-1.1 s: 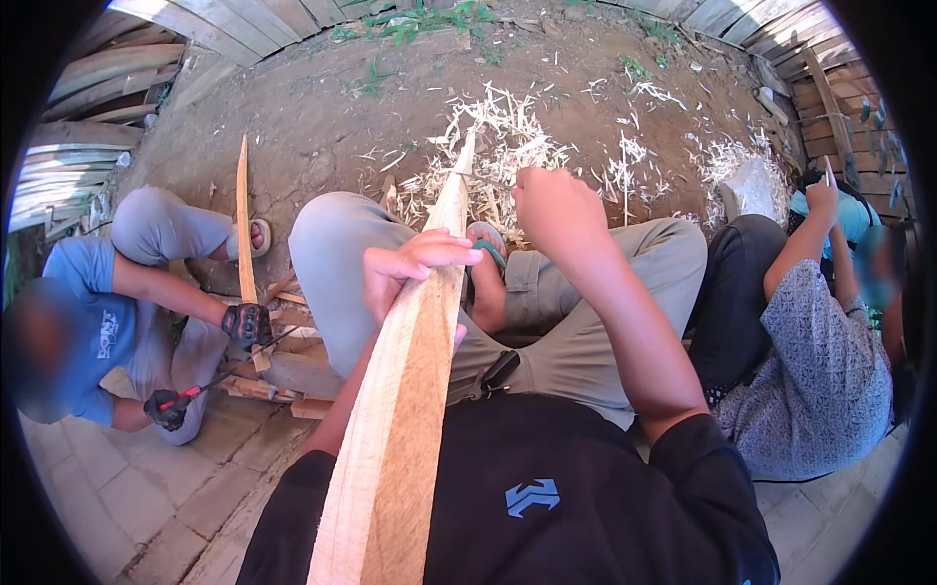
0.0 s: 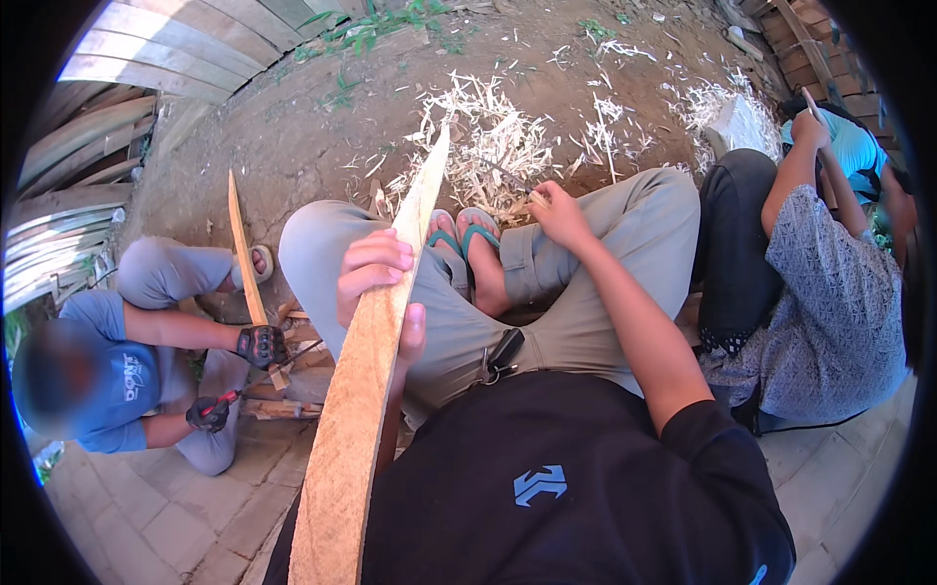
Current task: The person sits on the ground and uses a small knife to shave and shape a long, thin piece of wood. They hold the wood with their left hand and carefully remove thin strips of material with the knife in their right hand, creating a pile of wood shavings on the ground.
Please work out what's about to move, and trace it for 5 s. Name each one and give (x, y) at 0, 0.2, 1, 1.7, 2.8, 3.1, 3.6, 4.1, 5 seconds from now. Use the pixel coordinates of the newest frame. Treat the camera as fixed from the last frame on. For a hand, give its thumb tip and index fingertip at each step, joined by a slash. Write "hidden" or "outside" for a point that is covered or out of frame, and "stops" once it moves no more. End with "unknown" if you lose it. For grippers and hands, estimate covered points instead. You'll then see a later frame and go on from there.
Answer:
long pointed wooden piece: (376, 329) (386, 342) (390, 360) (230, 178) (289, 23) (301, 16) (336, 23) (348, 13) (357, 31)
small wooden-handled knife: (523, 187) (520, 184) (535, 128) (517, 58) (515, 57) (520, 59) (518, 59) (474, 58) (446, 29)
left hand: (423, 303)/(389, 273) (436, 319)/(399, 286) (438, 344)/(408, 314) (284, 157)/(258, 113) outside outside outside outside outside
right hand: (530, 203)/(537, 191) (527, 205)/(536, 191) (563, 136)/(564, 122) (538, 60)/(540, 59) (525, 53)/(544, 52) (526, 55)/(545, 55) (526, 55)/(543, 54) (491, 54)/(492, 50) (455, 4)/outside

